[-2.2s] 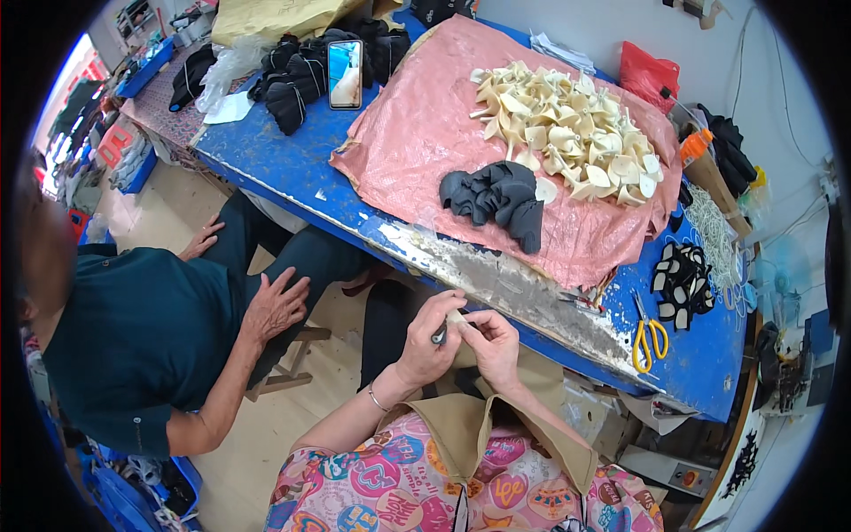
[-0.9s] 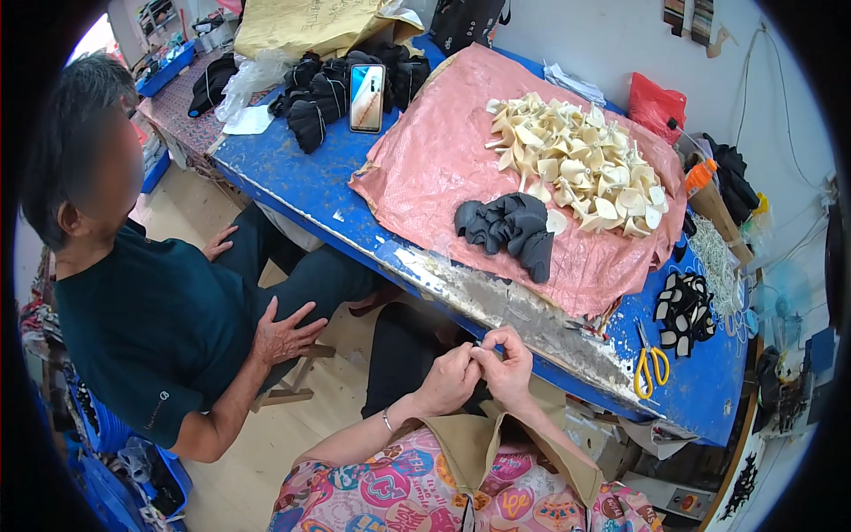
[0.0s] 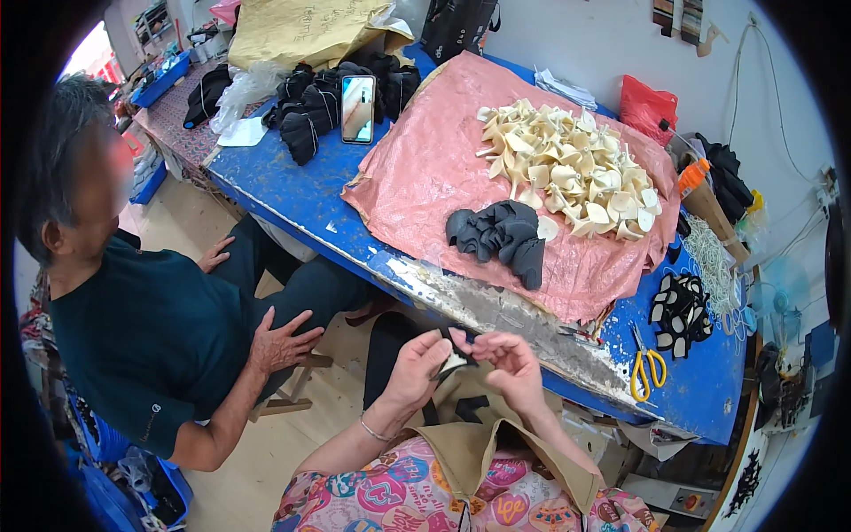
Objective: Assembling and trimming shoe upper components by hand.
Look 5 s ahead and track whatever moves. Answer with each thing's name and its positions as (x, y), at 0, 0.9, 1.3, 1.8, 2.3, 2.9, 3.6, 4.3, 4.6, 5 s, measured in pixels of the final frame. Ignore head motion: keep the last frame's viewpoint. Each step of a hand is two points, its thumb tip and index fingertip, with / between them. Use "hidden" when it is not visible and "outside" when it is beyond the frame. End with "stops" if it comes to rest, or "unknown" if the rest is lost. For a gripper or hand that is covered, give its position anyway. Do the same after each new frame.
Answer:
cream shoe heel with black fabric cover: (455, 356) (464, 378) (470, 385) (465, 373) (453, 368) (446, 365) (470, 345) (466, 335) (479, 332) (457, 349)
left hand: (453, 348)/(466, 342) (435, 343)/(450, 339) (447, 352)/(453, 344) (433, 337)/(442, 335) (420, 337)/(433, 333) (438, 333)/(450, 366) (444, 323)/(447, 337) (455, 340)/(448, 340) (444, 348)/(444, 337) (465, 349)/(461, 332)
right hand: (483, 375)/(483, 343) (460, 389)/(472, 369) (485, 382)/(471, 371) (464, 386)/(469, 361) (461, 379)/(461, 357) (467, 365)/(454, 349) (481, 347)/(468, 335) (472, 343)/(475, 323) (486, 337)/(481, 319) (472, 351)/(464, 338)

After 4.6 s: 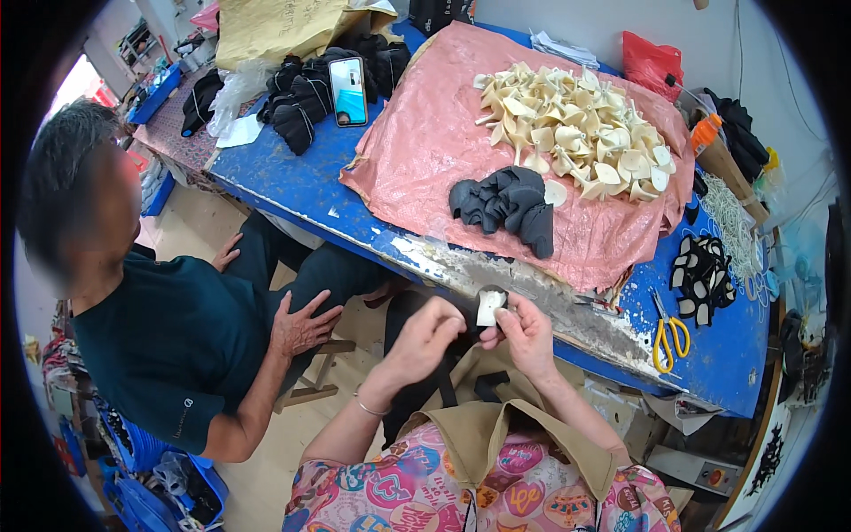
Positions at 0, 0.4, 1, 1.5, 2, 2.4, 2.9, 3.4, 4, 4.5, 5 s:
cream shoe heel with black fabric cover: (491, 307) (469, 326) (469, 333) (460, 335) (460, 347) (489, 390) (470, 354) (467, 331) (486, 324) (489, 328) (501, 317)
left hand: (455, 326)/(454, 315) (478, 326)/(471, 308) (471, 332)/(465, 322) (472, 334)/(469, 323) (493, 357)/(481, 352) (499, 421)/(506, 394) (490, 365)/(493, 345) (492, 334)/(491, 320) (491, 347)/(496, 323) (482, 319)/(480, 319) (479, 315)/(485, 291)
right hand: (498, 312)/(492, 294) (484, 327)/(475, 314) (486, 320)/(488, 312) (489, 318)/(489, 307) (512, 298)/(485, 307) (476, 365)/(435, 378) (476, 315)/(447, 340) (489, 325)/(463, 306) (507, 330)/(511, 320) (501, 322)/(501, 321) (504, 327)/(511, 328)

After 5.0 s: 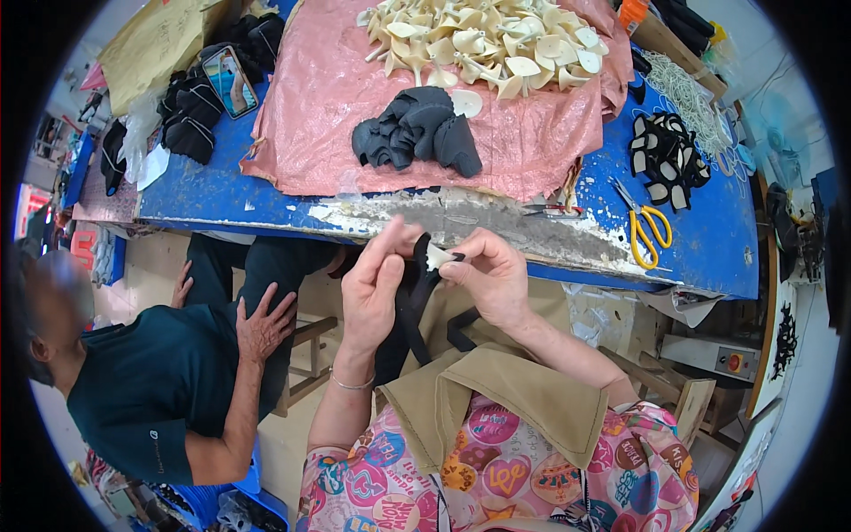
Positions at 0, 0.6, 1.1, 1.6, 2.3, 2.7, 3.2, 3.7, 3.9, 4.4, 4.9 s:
cream shoe heel with black fabric cover: (433, 258) (405, 277) (431, 289) (426, 295) (408, 294) (435, 231) (426, 217) (429, 215) (428, 216) (426, 217) (427, 208)
yellow-handled scissors: (644, 223) (644, 223) (644, 223) (644, 223) (644, 224) (643, 222) (644, 219) (644, 219) (644, 220) (644, 220) (662, 230)
left hand: (408, 263)/(407, 234) (396, 270)/(399, 248) (377, 273)/(397, 252) (393, 270)/(413, 255) (403, 257)/(418, 257) (438, 197)/(449, 202) (427, 185)/(438, 189) (429, 184)/(439, 185) (428, 184)/(438, 186) (426, 184)/(437, 188) (425, 186)/(435, 182)
right hand: (441, 268)/(449, 267) (436, 295)/(432, 281) (424, 314)/(427, 272) (421, 319)/(416, 280) (652, 247)/(655, 227) (647, 237)/(657, 216) (646, 236)/(657, 216) (647, 234)/(657, 215) (646, 234)/(657, 216) (649, 232)/(657, 216) (663, 239)/(670, 227)

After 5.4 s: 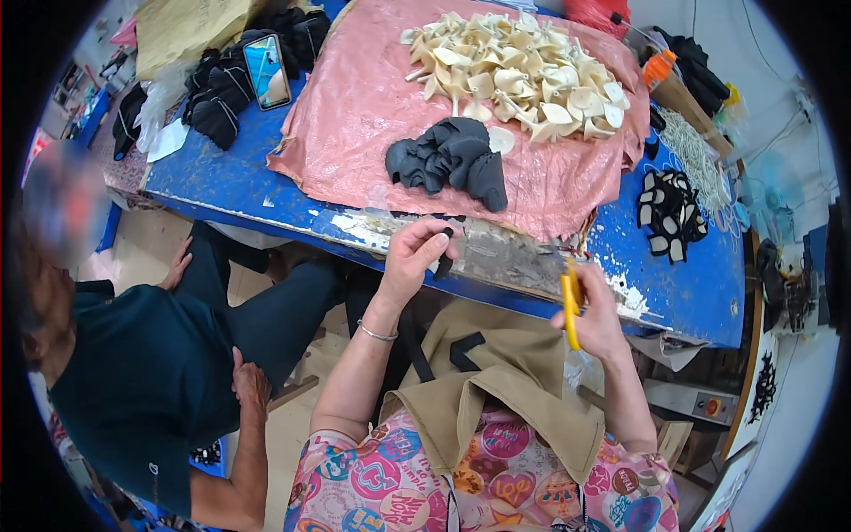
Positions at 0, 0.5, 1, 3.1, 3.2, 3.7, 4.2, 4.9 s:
cream shoe heel with black fabric cover: (443, 258) (430, 266) (422, 293) (416, 312) (415, 314) (421, 320) (420, 312) (424, 319)
yellow-handled scissors: (570, 295) (500, 285) (498, 308) (489, 324) (487, 325) (489, 330) (509, 346) (503, 350)
left hand: (444, 237)/(456, 234) (448, 267)/(451, 262) (441, 297)/(440, 294) (431, 318)/(432, 308) (433, 319)/(433, 310) (433, 325)/(432, 318) (436, 318)/(435, 304) (441, 324)/(436, 309)
right hand: (546, 323)/(567, 275) (494, 332)/(510, 264) (486, 342)/(505, 294) (473, 376)/(489, 317) (472, 377)/(487, 317) (472, 364)/(494, 329) (508, 370)/(492, 381) (535, 351)/(482, 397)

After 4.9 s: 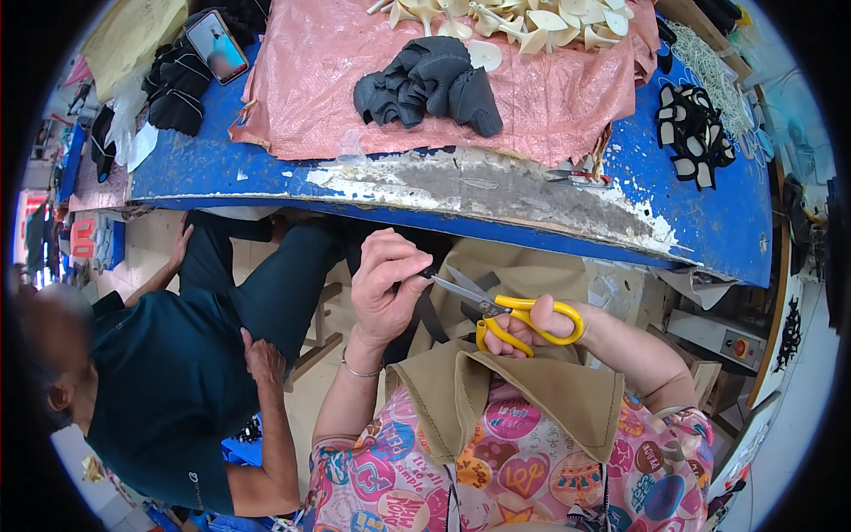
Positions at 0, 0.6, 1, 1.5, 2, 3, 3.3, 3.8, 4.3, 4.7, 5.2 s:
cream shoe heel with black fabric cover: (418, 273) (416, 270) (420, 271) (420, 272) (420, 269) (428, 276) (422, 267) (421, 262) (429, 259) (435, 262) (454, 281)
yellow-handled scissors: (505, 311) (527, 303) (505, 315) (507, 313) (506, 314) (501, 319) (509, 296) (492, 276) (498, 272) (642, 213) (677, 190)
left hand: (438, 277)/(430, 260) (432, 273)/(425, 264) (436, 272)/(430, 259) (436, 273)/(430, 261) (437, 273)/(430, 258) (442, 283)/(438, 270) (435, 275)/(433, 260) (438, 270)/(433, 253) (440, 266)/(436, 249) (444, 261)/(449, 251) (418, 231)/(441, 227)
right hand: (550, 302)/(496, 352) (567, 307)/(507, 336) (517, 340)/(494, 347) (537, 331)/(493, 347) (521, 333)/(493, 345) (538, 323)/(492, 346) (499, 343)/(508, 294) (483, 326)/(505, 256) (487, 301)/(512, 255) (644, 229)/(657, 204) (473, 273)/(470, 234)

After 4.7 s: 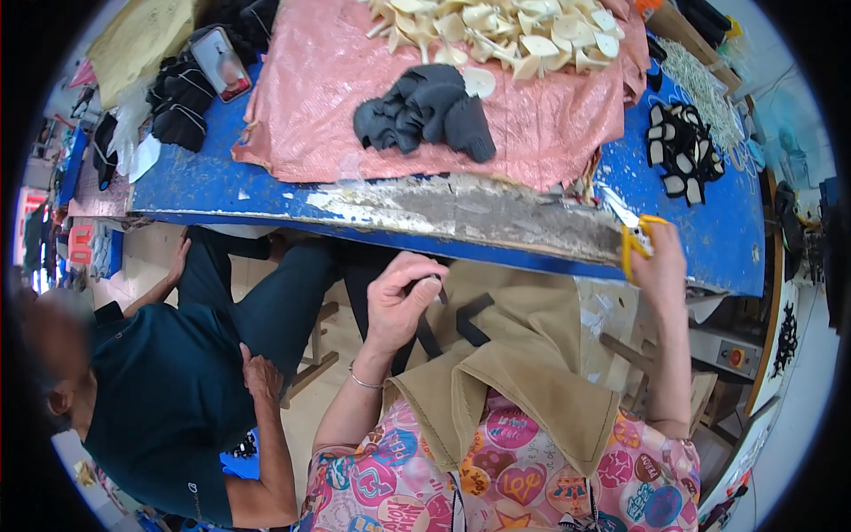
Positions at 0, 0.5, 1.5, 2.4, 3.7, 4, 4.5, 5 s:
cream shoe heel with black fabric cover: (429, 283) (449, 300) (546, 216) hidden (714, 146) stops
yellow-handled scissors: (630, 231) (663, 208) stops
dark gray fabric piece: hidden hidden (473, 129) (473, 129) (478, 131) (497, 117) (484, 127) (468, 158)
left hand: (438, 283)/(443, 273) (413, 254)/(435, 251) (459, 189)/(463, 173) (439, 196)/(444, 186) (484, 181)/(486, 163) (489, 174)/(484, 133) (498, 171)/(470, 133) (469, 158)/(490, 144)
right hand: (632, 247)/(645, 222) (466, 293)/(463, 256) (534, 200)/(521, 190) (687, 138)/(684, 127) (483, 140)/(485, 142) (507, 123)/(511, 129) (509, 149)/(514, 150) (529, 137)/(530, 126)

